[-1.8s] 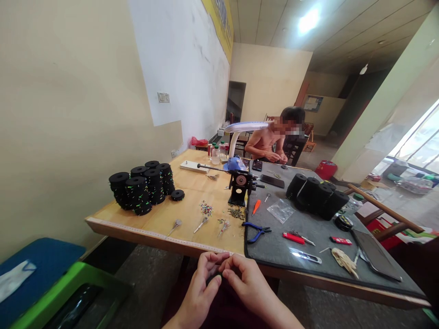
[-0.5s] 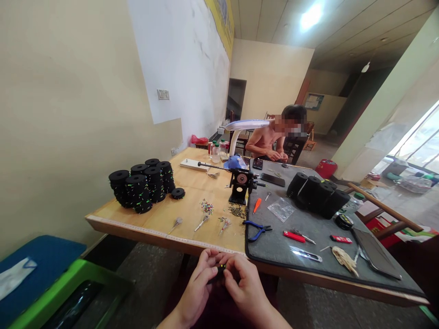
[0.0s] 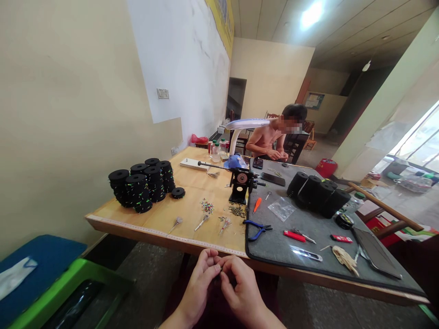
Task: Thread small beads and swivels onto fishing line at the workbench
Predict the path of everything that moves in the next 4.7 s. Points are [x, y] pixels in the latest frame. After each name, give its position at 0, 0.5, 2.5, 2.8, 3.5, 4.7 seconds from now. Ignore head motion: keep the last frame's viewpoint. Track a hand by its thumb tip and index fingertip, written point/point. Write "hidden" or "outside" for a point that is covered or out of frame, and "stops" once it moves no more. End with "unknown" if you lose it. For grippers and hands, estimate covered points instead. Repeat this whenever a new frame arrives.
black foam spool wound with beaded line: [218, 272] [221, 271] [181, 189] stops
empty black foam spool: hidden hidden hidden hidden [302, 200] [243, 260]
left hand: [219, 264]/[218, 256] [221, 269]/[221, 259] [184, 191]/[184, 185] [188, 191]/[185, 186] [199, 209]/[200, 201] [243, 262]/[242, 259]

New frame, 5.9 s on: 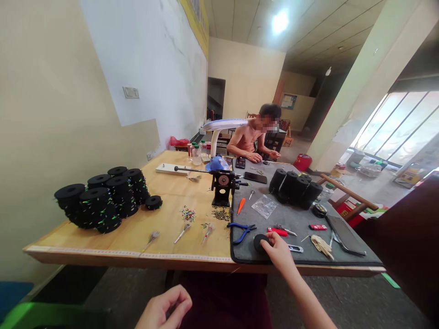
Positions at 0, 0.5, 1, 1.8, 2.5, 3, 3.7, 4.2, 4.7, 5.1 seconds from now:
right hand: [263, 240]/[264, 239] [218, 300]/[212, 276] [224, 288]/[224, 300] [222, 303]/[215, 305] [219, 284]/[218, 288] [212, 288]/[210, 294] [225, 272]/[222, 260] [205, 290]/[210, 301] [219, 271]/[222, 281] [221, 271]/[224, 281]

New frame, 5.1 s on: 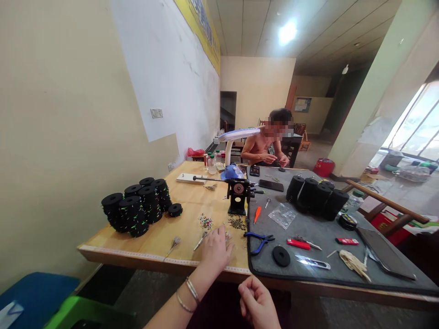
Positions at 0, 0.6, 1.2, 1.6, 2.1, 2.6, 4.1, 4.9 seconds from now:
bunch of wire threaders with reddish beads: [227, 238] [227, 282] [231, 294] [232, 300] [225, 296] [224, 297] [225, 304] [220, 302]
left hand: [229, 243]/[227, 231] [232, 279]/[230, 281] [238, 297]/[230, 304] [237, 295]/[233, 295] [233, 291]/[228, 297] [232, 293]/[227, 300] [240, 299]/[236, 306] [216, 275]/[216, 281]
right hand: [240, 282]/[243, 293] [241, 282]/[244, 291] [231, 289]/[237, 298] [233, 288]/[238, 299] [232, 298]/[237, 311] [229, 302]/[235, 313] [237, 289]/[241, 299] [247, 303]/[251, 308]

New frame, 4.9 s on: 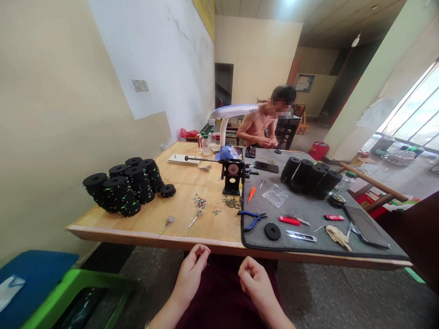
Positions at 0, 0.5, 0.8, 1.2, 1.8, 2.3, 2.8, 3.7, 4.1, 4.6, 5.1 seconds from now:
bunch of wire threaders with reddish beads: [214, 271] [212, 271] [209, 269] [210, 271] [211, 248] [218, 220] stops
white-handled bunch of wire threaders with dark beads: [197, 217] [197, 217] [197, 217] [197, 217] [197, 217] [195, 215] [194, 213] [201, 244] [215, 272] [220, 275] [222, 276]
left hand: [210, 250]/[210, 254] [226, 270]/[228, 263] [226, 264]/[225, 272] [225, 264]/[223, 274] [220, 246]/[220, 252] [202, 216]/[203, 205] [190, 216]/[193, 210] [204, 237]/[204, 238] [221, 265]/[216, 268] [226, 269]/[218, 276] [228, 269]/[220, 276]
right hand: [239, 272]/[243, 276] [238, 273]/[239, 277] [234, 275]/[235, 280] [231, 263]/[229, 248] [227, 260]/[232, 267] [238, 251]/[240, 260] [237, 253]/[239, 261] [234, 255]/[236, 262] [226, 258]/[229, 267] [222, 263]/[226, 271] [223, 266]/[227, 273]

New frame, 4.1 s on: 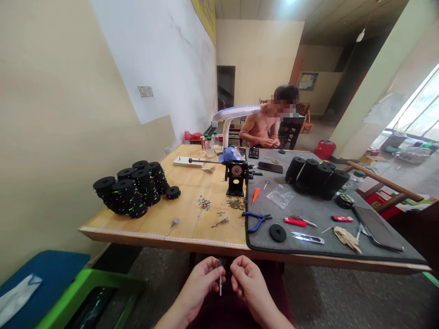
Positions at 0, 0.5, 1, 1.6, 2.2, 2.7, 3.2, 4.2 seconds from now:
left hand: [226, 267]/[221, 270] [231, 271]/[223, 278] [233, 272]/[225, 278] [231, 271]/[227, 274] [228, 271]/[224, 275] [229, 271]/[225, 276] [232, 271]/[227, 277] [231, 279]/[230, 277]
right hand: [231, 261]/[234, 269] [227, 265]/[232, 273] [228, 268]/[232, 276] [228, 267]/[233, 277] [225, 274]/[230, 285] [224, 275]/[230, 286] [228, 268]/[233, 278] [235, 263]/[239, 272]

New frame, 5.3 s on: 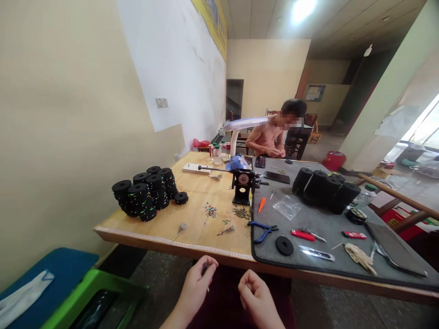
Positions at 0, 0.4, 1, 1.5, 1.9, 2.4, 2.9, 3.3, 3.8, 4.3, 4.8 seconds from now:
white-handled bunch of wire threaders with dark beads: [205, 273] [218, 287] [220, 274] [206, 248] hidden hidden hidden [199, 226] stops
left hand: [218, 263]/[218, 269] [236, 274]/[235, 282] [236, 269]/[233, 280] [214, 244]/[214, 251] [211, 225]/[213, 222] [224, 219]/[225, 221] [216, 218]/[219, 220] [208, 242]/[210, 247] [227, 277]/[228, 280] stops
right hand: [238, 285]/[243, 291] [235, 280]/[240, 289] [240, 266]/[236, 261] [230, 272]/[237, 279] [242, 265]/[244, 273] [244, 268]/[244, 277] [246, 272]/[246, 282] [241, 274]/[242, 284] [231, 282]/[234, 293] [228, 283]/[231, 294] [227, 284]/[231, 295]

